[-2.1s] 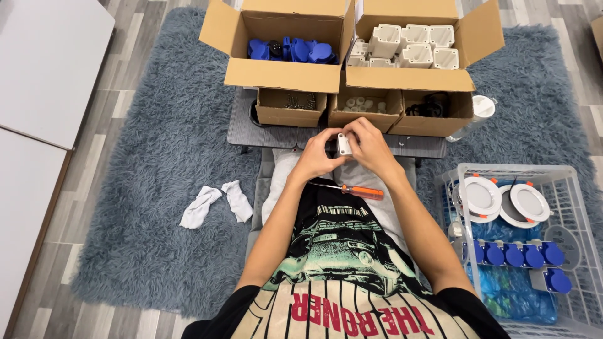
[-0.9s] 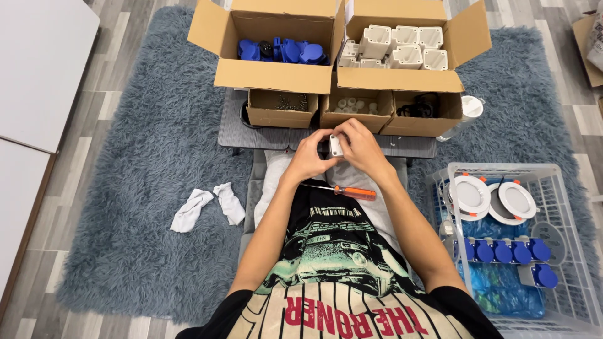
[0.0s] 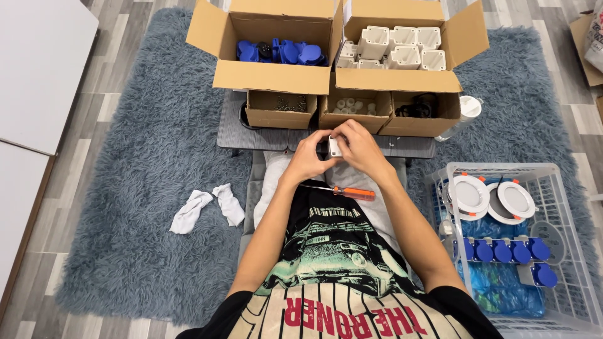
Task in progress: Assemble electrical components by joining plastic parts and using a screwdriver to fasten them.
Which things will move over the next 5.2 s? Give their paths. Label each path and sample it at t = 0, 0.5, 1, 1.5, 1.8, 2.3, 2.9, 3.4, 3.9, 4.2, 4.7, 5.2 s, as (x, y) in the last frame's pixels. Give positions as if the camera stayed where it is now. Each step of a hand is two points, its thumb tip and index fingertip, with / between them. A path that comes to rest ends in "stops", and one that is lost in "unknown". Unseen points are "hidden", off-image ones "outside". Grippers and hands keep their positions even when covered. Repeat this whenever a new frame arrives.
left hand: (338, 163)/(334, 134) (339, 164)/(334, 135) (339, 164)/(334, 135) (338, 164)/(335, 136) (339, 164)/(335, 135) (340, 164)/(335, 135) (340, 164)/(335, 135) (339, 164)/(335, 135) (340, 164)/(335, 135) (340, 164)/(335, 135) (340, 162)/(336, 134) (338, 155)/(328, 123)
right hand: (338, 139)/(335, 138) (339, 138)/(335, 137) (339, 139)/(335, 138) (338, 138)/(334, 136) (339, 139)/(335, 137) (340, 137)/(335, 136) (339, 137)/(336, 136) (339, 139)/(336, 137) (339, 139)/(336, 137) (340, 138)/(335, 137) (351, 139)/(346, 136) (363, 143)/(357, 140)

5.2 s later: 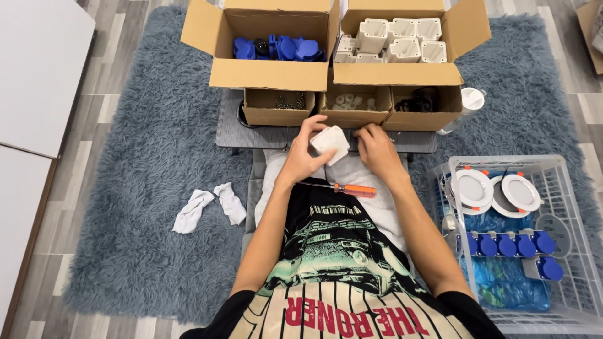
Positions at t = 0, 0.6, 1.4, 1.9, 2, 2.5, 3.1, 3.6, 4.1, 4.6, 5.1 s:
white plastic socket housing: (330, 144) (340, 142) (344, 137) (342, 141) (340, 141) (340, 138) (338, 143) (340, 137) (339, 138) (339, 141) (369, 49)
left hand: (335, 153)/(324, 120) (345, 154)/(343, 130) (339, 148)/(336, 116) (334, 140)/(338, 121) (334, 141)/(340, 127) (336, 146)/(331, 116) (330, 141)/(337, 122) (334, 144)/(333, 117) (337, 149)/(332, 118) (336, 150)/(333, 119) (345, 149)/(342, 130)
right hand: (361, 139)/(356, 136) (354, 145)/(349, 126) (349, 156)/(355, 119) (348, 157)/(349, 123) (346, 158)/(349, 121) (350, 153)/(351, 122) (345, 158)/(346, 126) (348, 149)/(348, 123) (344, 156)/(348, 125) (342, 163)/(347, 128) (361, 49)/(378, 24)

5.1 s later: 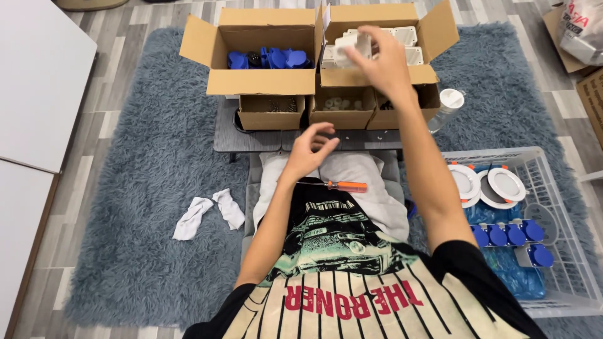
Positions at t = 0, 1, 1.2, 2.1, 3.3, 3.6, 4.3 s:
white socket with blue cap: (534, 255) (534, 255) (534, 255) (534, 255) (495, 155) (354, 140) (316, 126)
left hand: (335, 144)/(332, 127) (344, 158)/(343, 151) (345, 173)/(343, 168) (280, 120)/(271, 120) (352, 152)/(348, 148) (353, 153)/(348, 121) (319, 135)/(314, 117)
right hand: (345, 50)/(359, 28) (374, 106)/(382, 96) (442, 146)/(446, 139) (496, 121)/(505, 128) (487, 162)/(510, 145) (355, 155)/(363, 130) (340, 148)/(341, 134)

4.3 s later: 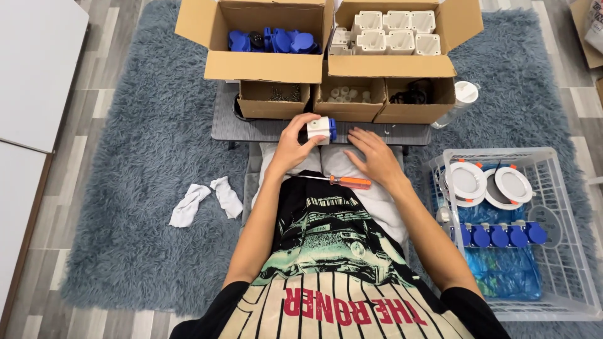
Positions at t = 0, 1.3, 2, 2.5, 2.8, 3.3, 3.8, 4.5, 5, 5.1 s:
left hand: (325, 137)/(320, 117) (322, 131)/(324, 122) (328, 129)/(318, 124) (326, 132)/(316, 126) (321, 133)/(328, 122) (322, 129)/(328, 123) (330, 128)/(331, 121) (337, 146)/(335, 128) (334, 145)/(332, 130) (333, 145)/(330, 131)
right hand: (347, 150)/(348, 136) (318, 148)/(325, 122) (319, 147)/(325, 121) (321, 146)/(327, 120) (321, 146)/(329, 120) (322, 148)/(327, 122) (321, 149)/(328, 123) (332, 153)/(335, 119) (340, 190)/(337, 181) (349, 187)/(348, 176)

